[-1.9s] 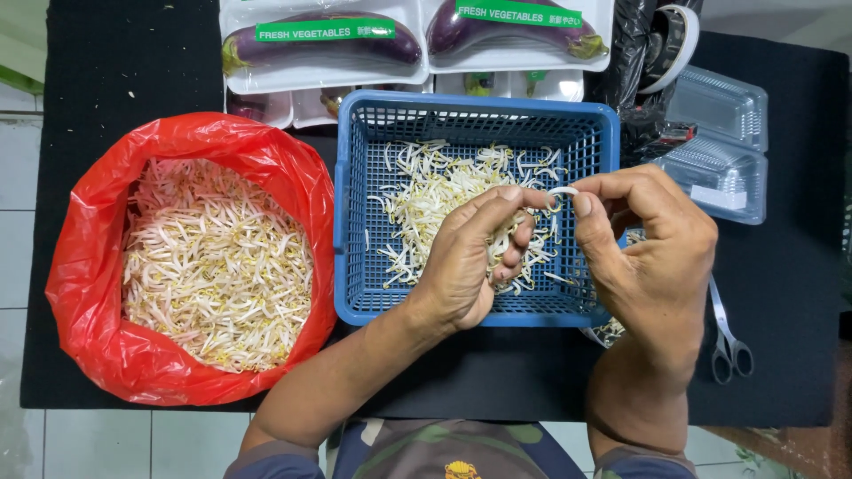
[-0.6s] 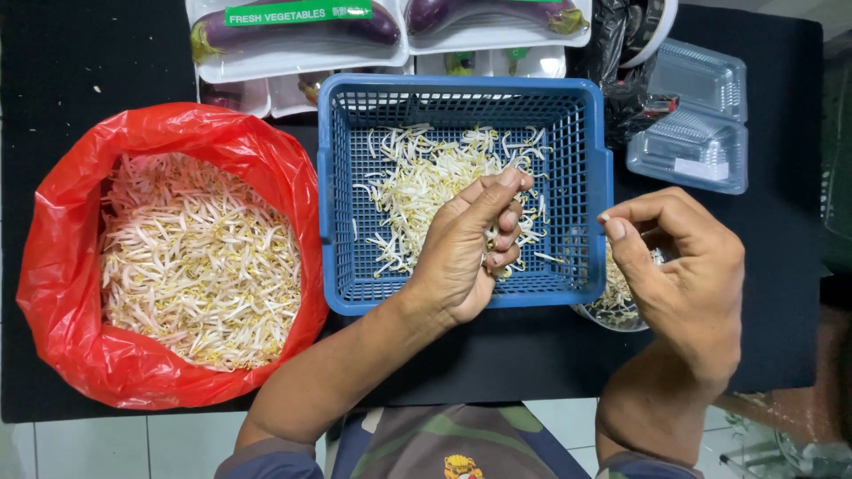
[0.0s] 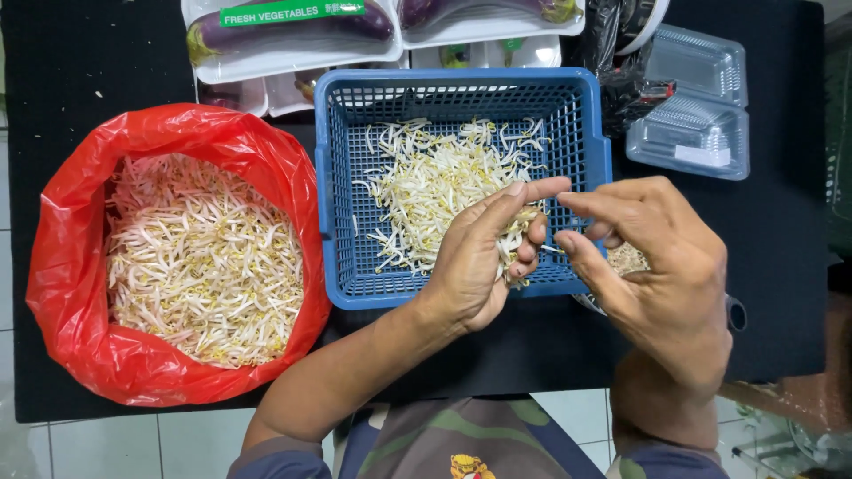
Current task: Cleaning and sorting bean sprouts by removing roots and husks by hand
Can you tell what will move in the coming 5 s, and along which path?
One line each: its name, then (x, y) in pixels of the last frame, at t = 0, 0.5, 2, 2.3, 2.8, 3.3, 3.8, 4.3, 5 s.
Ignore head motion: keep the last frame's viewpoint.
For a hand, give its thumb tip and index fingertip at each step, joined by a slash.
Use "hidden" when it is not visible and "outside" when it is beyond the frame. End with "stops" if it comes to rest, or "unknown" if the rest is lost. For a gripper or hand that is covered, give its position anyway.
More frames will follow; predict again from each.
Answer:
handful of bean sprouts: (514, 239) (507, 232) (503, 227) (500, 225) (500, 231) (493, 224) (503, 224) (509, 235) (518, 251)
left hand: (523, 186)/(563, 183) (508, 180)/(549, 186) (551, 207)/(558, 189) (549, 205)/(552, 199) (494, 172)/(539, 185) (480, 169)/(531, 165) (490, 175)/(536, 170) (511, 190)/(540, 189) (537, 199)/(555, 212)
right hand: (559, 233)/(567, 199) (544, 193)/(548, 193) (572, 196)/(579, 211) (566, 198)/(566, 202) (652, 219)/(648, 244) (532, 281)/(548, 247) (541, 224)/(546, 218) (536, 216)/(525, 197) (549, 189)/(542, 171)

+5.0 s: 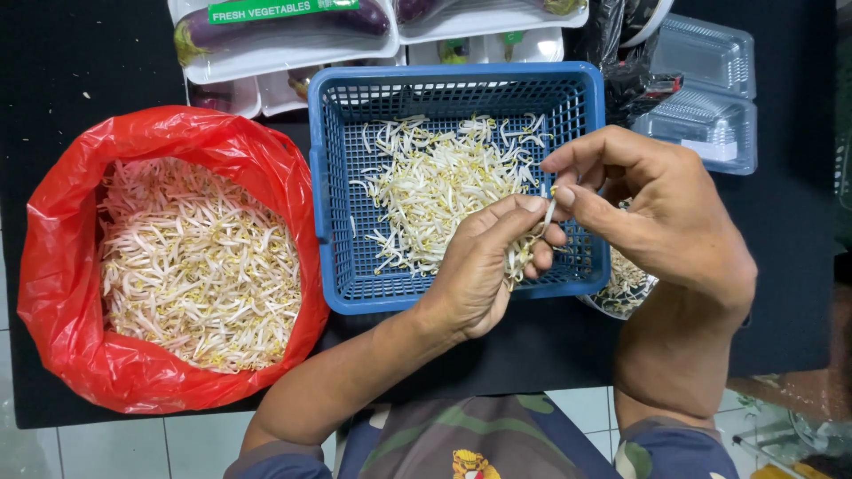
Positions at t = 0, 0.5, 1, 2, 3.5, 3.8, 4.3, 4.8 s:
handful of bean sprouts: (520, 254) (507, 247) (503, 240) (524, 250) (515, 243) (514, 245) (506, 236) (510, 234)
single bean sprout: (550, 212) (532, 193) (538, 199) hidden hidden hidden hidden hidden
single bean sprout: hidden hidden hidden hidden (542, 216) (554, 188) (549, 187) (541, 189)
left hand: (540, 201)/(559, 214) (518, 188)/(539, 190) (527, 197)/(530, 196) (526, 198)/(570, 202) (533, 192)/(548, 188) (548, 208)/(561, 187) (530, 186)/(541, 178) (550, 205)/(548, 196)
right hand: (553, 191)/(546, 172) (543, 201)/(550, 203) (547, 185)/(554, 201) (587, 219)/(579, 197) (566, 204)/(569, 198) (585, 165)/(587, 171) (583, 182)/(578, 157) (560, 191)/(560, 185)

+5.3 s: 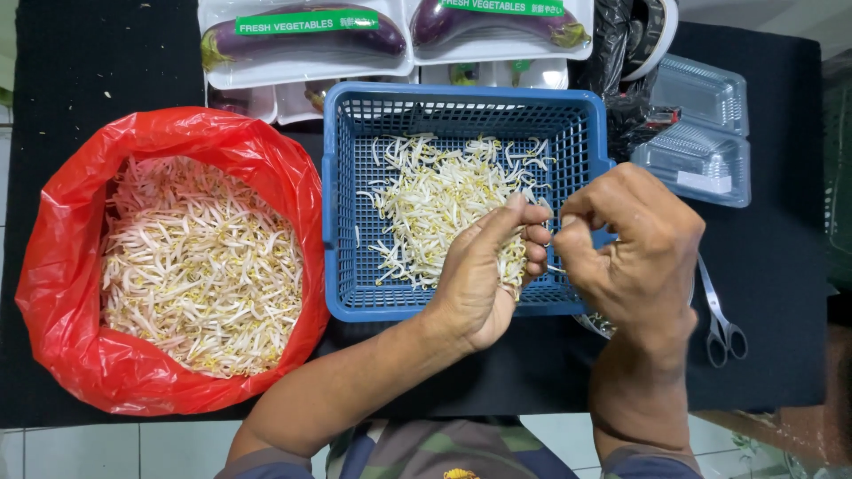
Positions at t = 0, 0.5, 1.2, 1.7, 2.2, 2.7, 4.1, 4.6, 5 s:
handful of bean sprouts: (511, 259) (510, 250) (523, 259) (523, 264) (510, 256) (528, 272) (528, 280) (518, 268) (509, 257)
single bean sprout: hidden hidden hidden hidden hidden hidden (577, 230) (553, 219) hidden
left hand: (520, 197)/(545, 213) (490, 180)/(567, 187) (519, 200)/(573, 205) (553, 228)/(556, 218) (484, 187)/(563, 202) (500, 194)/(593, 217) (548, 231)/(568, 237) (560, 230)/(560, 227) (516, 190)/(543, 203)
right hand: (580, 213)/(572, 228) (642, 268)/(640, 256) (556, 233)/(567, 217) (561, 216)/(570, 219) (655, 245)/(661, 266) (574, 256)/(583, 230) (603, 213)/(601, 225) (572, 217)/(578, 229) (629, 230)/(625, 238)

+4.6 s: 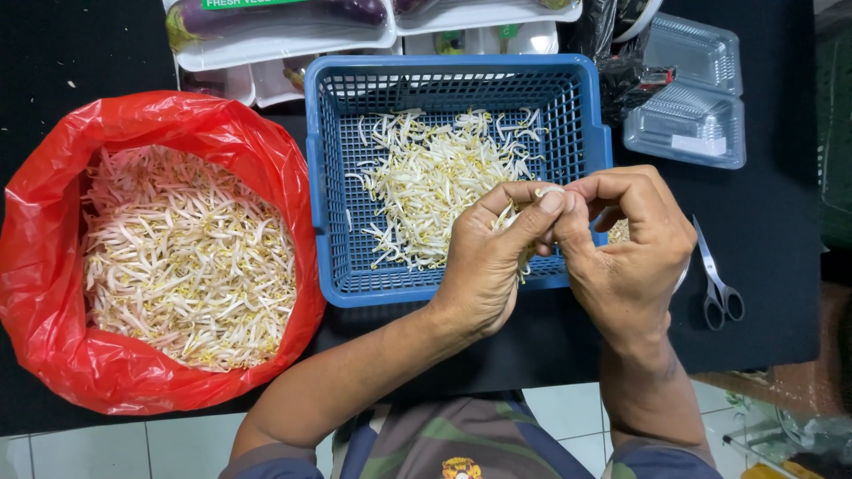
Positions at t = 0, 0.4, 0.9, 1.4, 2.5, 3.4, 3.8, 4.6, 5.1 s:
handful of bean sprouts: (515, 243) (506, 232) (526, 245) (528, 248) (503, 231) (507, 219) (505, 216) (502, 208) (512, 216)
left hand: (557, 201)/(556, 198) (510, 162)/(538, 175) (511, 171)/(589, 186) (521, 179)/(590, 193) (510, 160)/(525, 173) (479, 160)/(548, 163) (485, 164)/(542, 165) (475, 156)/(539, 154) (510, 179)/(542, 169)
right hand: (569, 186)/(575, 199) (628, 196)/(624, 206) (605, 245)/(613, 221) (571, 227)/(581, 224) (660, 218)/(665, 218) (534, 225)/(535, 220) (538, 204)/(531, 192) (529, 211)/(542, 214) (550, 209)/(549, 195)

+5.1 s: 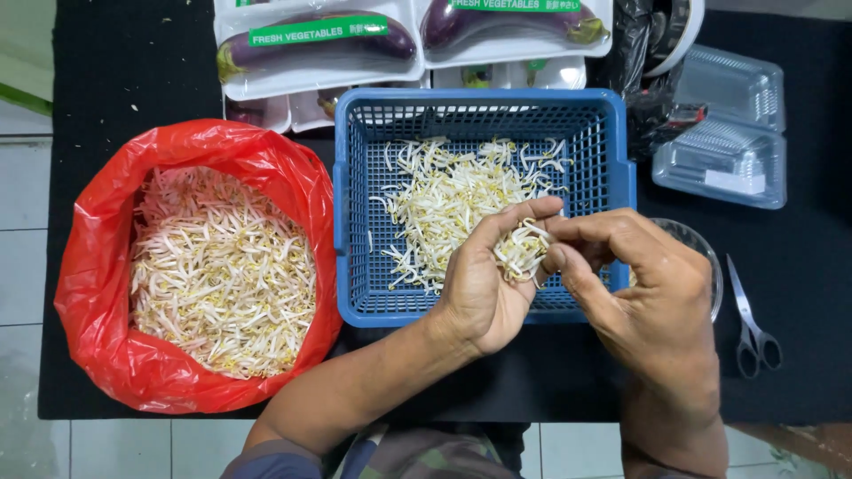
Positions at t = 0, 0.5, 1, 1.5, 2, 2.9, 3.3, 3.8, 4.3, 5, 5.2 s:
handful of bean sprouts: (522, 249) (509, 241) (524, 265) (523, 256) (508, 248) (536, 269) (543, 280) (538, 273) (532, 268) (534, 272) (524, 262)
left hand: (521, 213)/(554, 204) (498, 195)/(549, 194) (515, 214)/(567, 220) (551, 217)/(552, 212) (477, 178)/(557, 193) (528, 206)/(588, 217) (561, 229)/(591, 231) (556, 220)/(576, 212) (543, 212)/(560, 204) (553, 215)/(574, 207) (553, 215)/(560, 205)
right hand: (555, 247)/(554, 233) (534, 255)/(537, 246) (563, 231)/(569, 232) (565, 211)/(571, 219) (689, 231)/(695, 257) (567, 241)/(579, 244) (610, 239)/(620, 239) (594, 229)/(607, 237) (556, 204)/(562, 207) (573, 198)/(588, 186) (565, 204)/(563, 207)

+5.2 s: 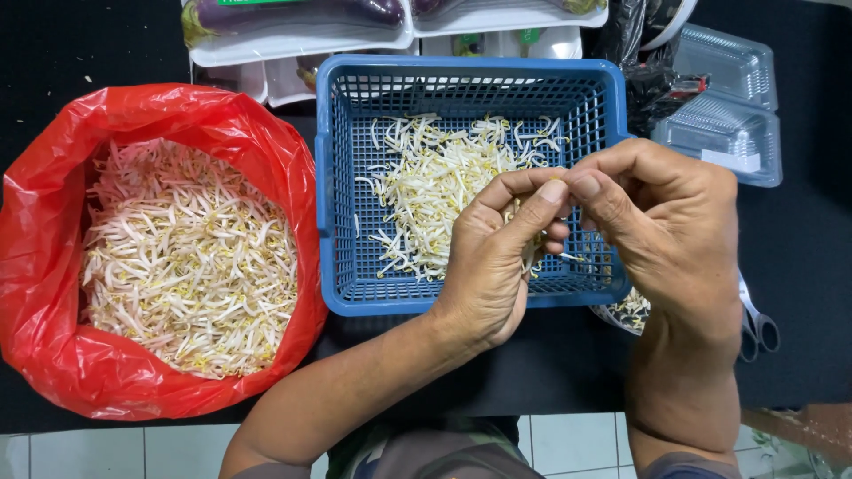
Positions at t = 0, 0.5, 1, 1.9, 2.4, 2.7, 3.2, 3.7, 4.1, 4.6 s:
handful of bean sprouts: (527, 243) (525, 239) (519, 231) (526, 242) (527, 242) (530, 250) (531, 252) (530, 250) (554, 275) (524, 270)
left hand: (558, 191)/(565, 180) (554, 185)/(558, 175) (562, 193)/(559, 184) (527, 180)/(568, 163) (503, 176)/(568, 167) (512, 181)/(575, 171) (545, 191)/(574, 181) (499, 182)/(579, 189) (529, 194)/(603, 206) (533, 210)/(567, 223)
right hand: (573, 176)/(570, 182) (565, 185)/(573, 180) (567, 180)/(571, 191) (587, 209)/(591, 177) (581, 156)/(580, 139) (530, 207)/(544, 192) (579, 168)/(578, 159) (580, 168)/(597, 150) (569, 257)/(553, 240) (557, 236)/(556, 223)

